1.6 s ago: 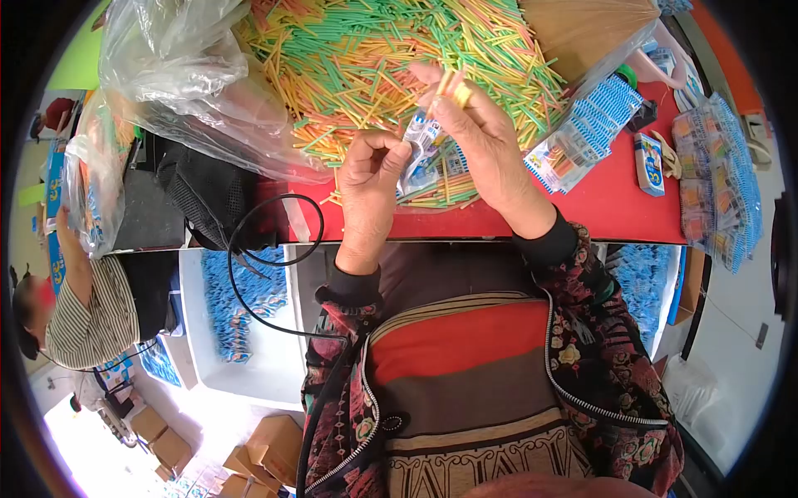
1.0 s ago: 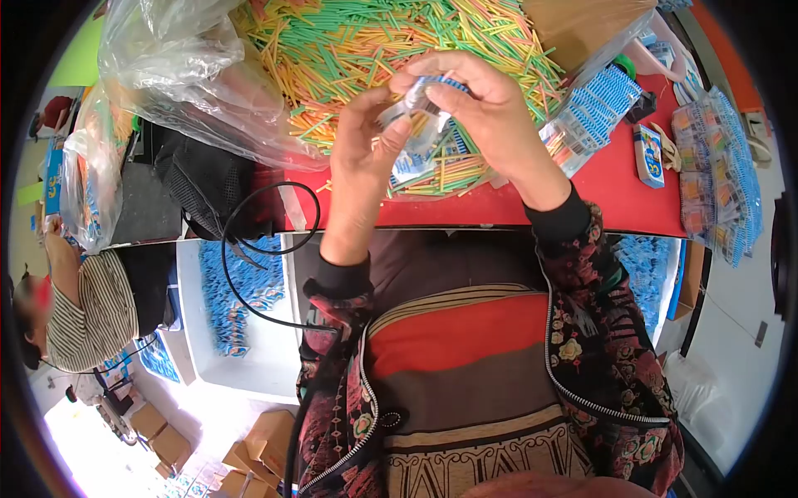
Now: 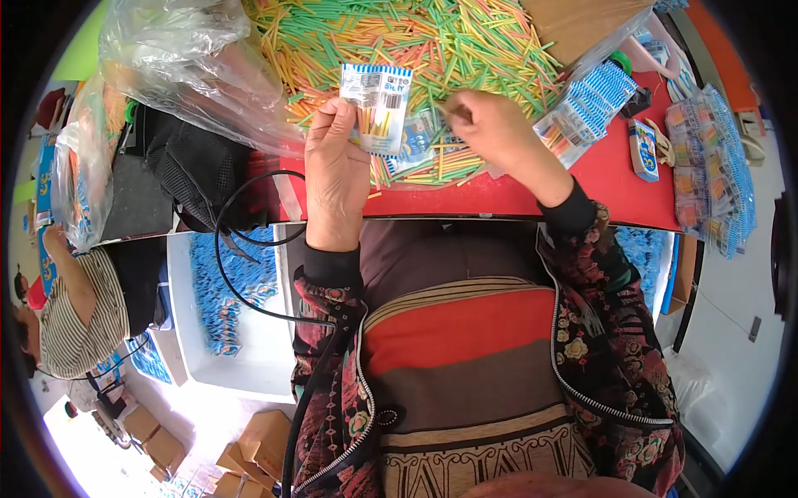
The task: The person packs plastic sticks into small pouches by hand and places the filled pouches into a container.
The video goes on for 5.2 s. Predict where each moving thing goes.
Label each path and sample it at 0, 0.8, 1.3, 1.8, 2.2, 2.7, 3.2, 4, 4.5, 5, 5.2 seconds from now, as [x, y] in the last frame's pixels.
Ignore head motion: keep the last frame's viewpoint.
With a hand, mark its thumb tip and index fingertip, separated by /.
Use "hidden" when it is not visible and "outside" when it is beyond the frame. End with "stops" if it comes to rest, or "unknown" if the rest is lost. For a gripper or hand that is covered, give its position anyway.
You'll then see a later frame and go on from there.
small blue-striped clear pouch: [374, 107] [378, 112] [388, 119] [416, 124] [418, 125] [427, 126] [430, 120] [496, 165] [556, 160] [560, 141] [559, 141]
bunch of orange and yellow plastic sticks: [373, 122] [378, 130] [386, 135] [406, 137] [409, 139] [420, 141] [425, 138] hidden hidden hidden hidden
a few yellow and green plastic sticks: [449, 110] [456, 137] [451, 114] [467, 77] [466, 82] [445, 98] hidden hidden hidden hidden hidden
left hand: [343, 105]/[345, 104] [340, 111]/[346, 110] [354, 113]/[359, 115] [381, 116]/[383, 112] [384, 116]/[387, 112] [394, 111]/[397, 111] [394, 116]/[399, 109] [493, 175]/[493, 159] [553, 168]/[553, 151] [553, 143]/[550, 102] [551, 145]/[551, 98]
right hand: [454, 118]/[454, 110] [460, 149]/[453, 130] [458, 125]/[466, 116] [482, 73]/[466, 72] [469, 85]/[455, 81] [466, 83]/[438, 81] [437, 115]/[433, 74] [509, 169]/[515, 146] [632, 160]/[624, 144] [613, 119]/[617, 107] [606, 114]/[608, 104]

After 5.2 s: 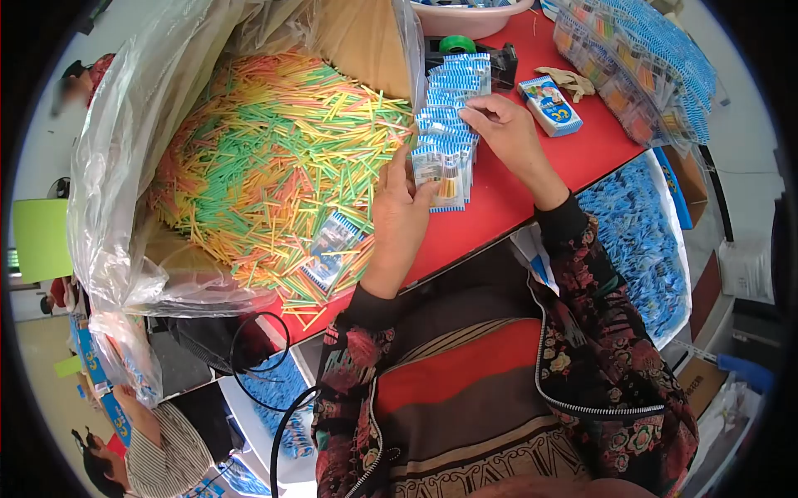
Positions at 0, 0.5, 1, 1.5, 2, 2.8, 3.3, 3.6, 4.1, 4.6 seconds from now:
small blue-striped clear pouch: [438, 178] [454, 190] hidden hidden hidden hidden hidden hidden hidden hidden
stack of filled blue-striped pouches: [444, 147] [456, 164] [463, 179] [540, 186] [685, 273] [650, 266] hidden hidden hidden hidden
stack of filled blue-striped pouches: [458, 82] [458, 82] [458, 82] [458, 82] [458, 82] [458, 82] [458, 82] [458, 101] [454, 106] [467, 115]
left hand: [433, 188]/[405, 147] [452, 198]/[418, 141] [457, 215]/[436, 163] [504, 222]/[479, 158] [518, 204]/[516, 167] [520, 202]/[522, 181] [483, 172]/[482, 147] [451, 146]/[433, 109] [454, 133]/[427, 88] [466, 145]/[432, 89]
right hand: [466, 115]/[466, 102] [479, 139]/[462, 132] [473, 207]/[469, 146] [540, 221]/[541, 168] [679, 276]/[691, 265] [648, 277]/[656, 256] [670, 238]/[674, 226] [562, 151]/[553, 133] [474, 90]/[466, 84] [498, 78]/[467, 88]

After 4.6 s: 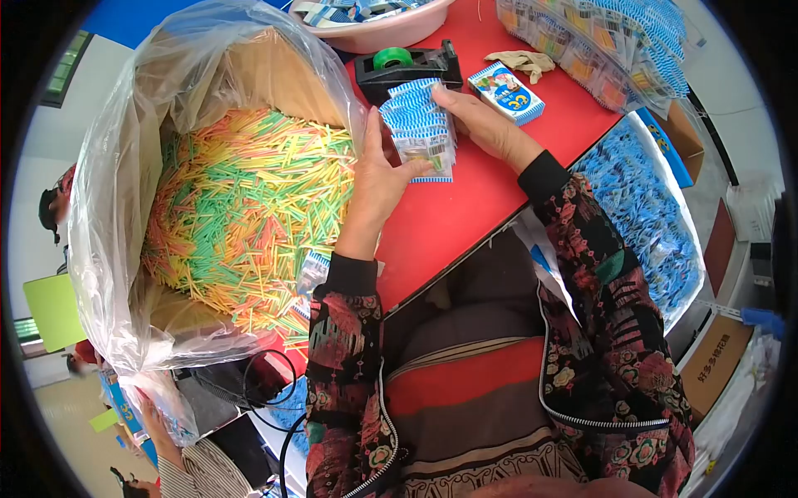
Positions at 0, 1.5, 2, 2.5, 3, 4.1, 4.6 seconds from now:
stack of filled blue-striped pouches: [420, 128] [590, 228] [679, 346] [662, 340] [662, 327] [653, 329] [654, 328]
left hand: [424, 162]/[376, 111] [555, 254]/[567, 217] [550, 213]/[558, 180] [539, 210]/[547, 186] [536, 207]/[542, 185] unknown
right hand: [435, 85]/[412, 101] [579, 264]/[597, 206] [670, 352]/[679, 329] [654, 349]/[658, 330] [654, 338]/[658, 313] [655, 340]/[650, 319] [668, 330]/[673, 313]

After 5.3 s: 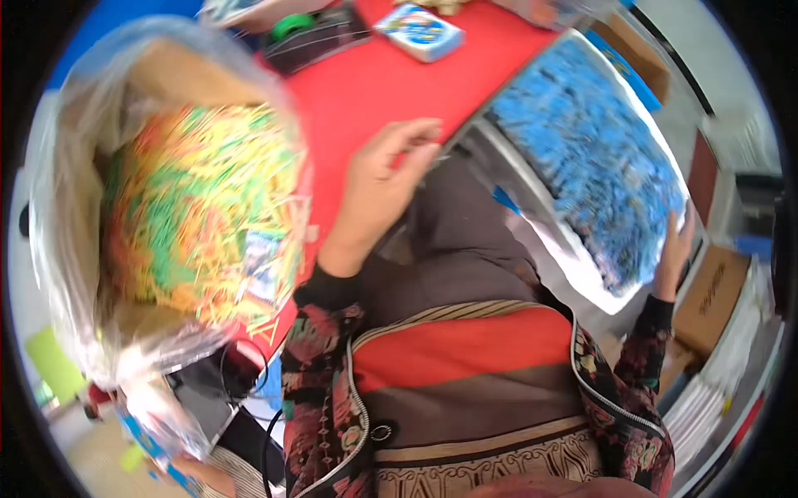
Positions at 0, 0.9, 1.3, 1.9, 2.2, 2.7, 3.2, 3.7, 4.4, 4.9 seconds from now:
small blue-striped clear pouch: [261, 263] [261, 263] [264, 253] [240, 254] [244, 248] [257, 243] [242, 249] [240, 247] [224, 257] [175, 222]
bunch of green and yellow plastic sticks: hidden hidden hidden hidden hidden hidden hidden hidden [217, 155] [202, 176]
left hand: [429, 150]/[433, 129] [254, 290]/[245, 283] [262, 266]/[248, 265] [235, 272]/[227, 271] [238, 264]/[213, 255] [245, 263]/[237, 254] [237, 267]/[231, 267] [235, 264]/[229, 264] [220, 273]/[218, 272] [164, 239]/[165, 244]
right hand: [669, 212]/[677, 200] [269, 264]/[263, 255] [268, 225]/[257, 225] [242, 252]/[237, 240] [252, 231]/[252, 227] [251, 240]/[265, 234] [256, 158]/[228, 158] [240, 161]/[229, 159] [215, 163]/[221, 148] [201, 210]/[200, 194]

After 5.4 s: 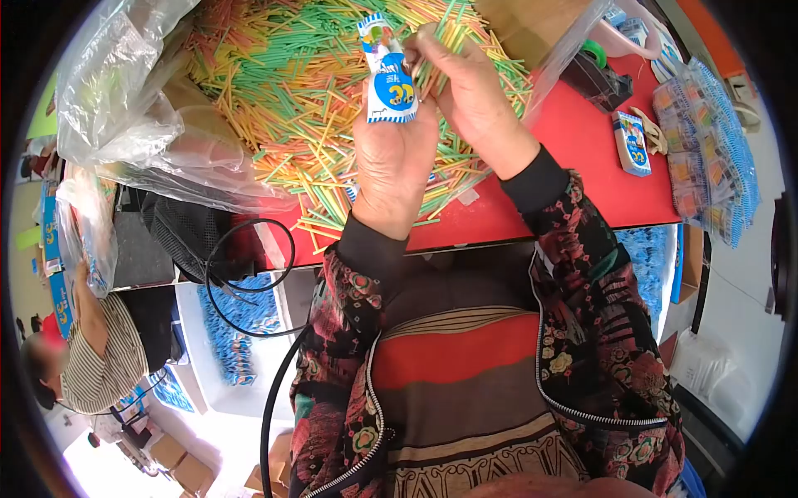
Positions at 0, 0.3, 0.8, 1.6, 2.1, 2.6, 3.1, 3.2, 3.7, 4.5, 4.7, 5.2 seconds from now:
small blue-striped clear pouch: [389, 70] [390, 72] [373, 91] [410, 138] [425, 148] [432, 161] [430, 171] [429, 172] [435, 172] [426, 162] [435, 168] [441, 171]
bunch of green and yellow plastic sticks: [436, 60] [438, 49] [448, 51] [472, 89] [460, 106] [515, 101] [509, 117] [505, 118] [508, 110] [543, 97] [556, 94] [512, 104]
left hand: [378, 72]/[399, 54] [377, 77]/[397, 56] [354, 93]/[360, 91] [399, 140]/[389, 131] [407, 157]/[400, 149] [415, 163]/[402, 153] [417, 165]/[406, 157] [417, 166]/[405, 159] [421, 167]/[411, 160] [412, 162]/[399, 155] [420, 168]/[408, 161] [426, 168]/[413, 161]
right hand: [428, 35]/[411, 38] [418, 51]/[408, 48] [430, 50]/[420, 50] [447, 113]/[430, 95] [444, 109]/[431, 101] [539, 31]/[476, 57] [492, 78]/[444, 116] [487, 82]/[438, 119] [524, 57]/[463, 94] [544, 41]/[498, 80] [606, 78]/[558, 99] [519, 48]/[473, 101]

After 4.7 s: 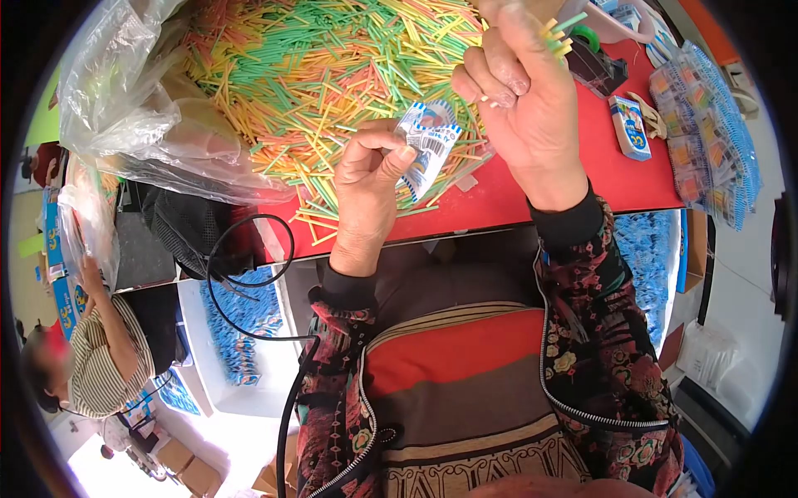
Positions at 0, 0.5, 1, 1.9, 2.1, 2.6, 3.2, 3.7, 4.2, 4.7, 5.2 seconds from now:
small blue-striped clear pouch: [425, 148] [432, 151] [423, 147] [426, 120] [416, 118] [474, 127] [585, 73] stops
bunch of green and yellow plastic sticks: [534, 56] [489, 69] [457, 83] [426, 131] [418, 131] [469, 141] [582, 80] stops
left hand: [413, 152]/[400, 145] [419, 151]/[406, 145] [411, 148]/[398, 141] [398, 126]/[399, 112] [398, 127]/[397, 112] [437, 144]/[436, 125] [364, 182]/[363, 170] [392, 171]/[386, 158] [393, 155]/[385, 152] [400, 163]/[386, 139] [383, 147]/[375, 131]
right hand: [585, 41]/[537, 62] [495, 18]/[455, 75] [435, 50]/[409, 106] [424, 90]/[404, 57] [424, 110]/[416, 94] [498, 139]/[489, 129] [590, 85]/[591, 89] [427, 151]/[425, 145] [443, 123]/[438, 114] [415, 139]/[423, 138] [408, 134]/[419, 141]

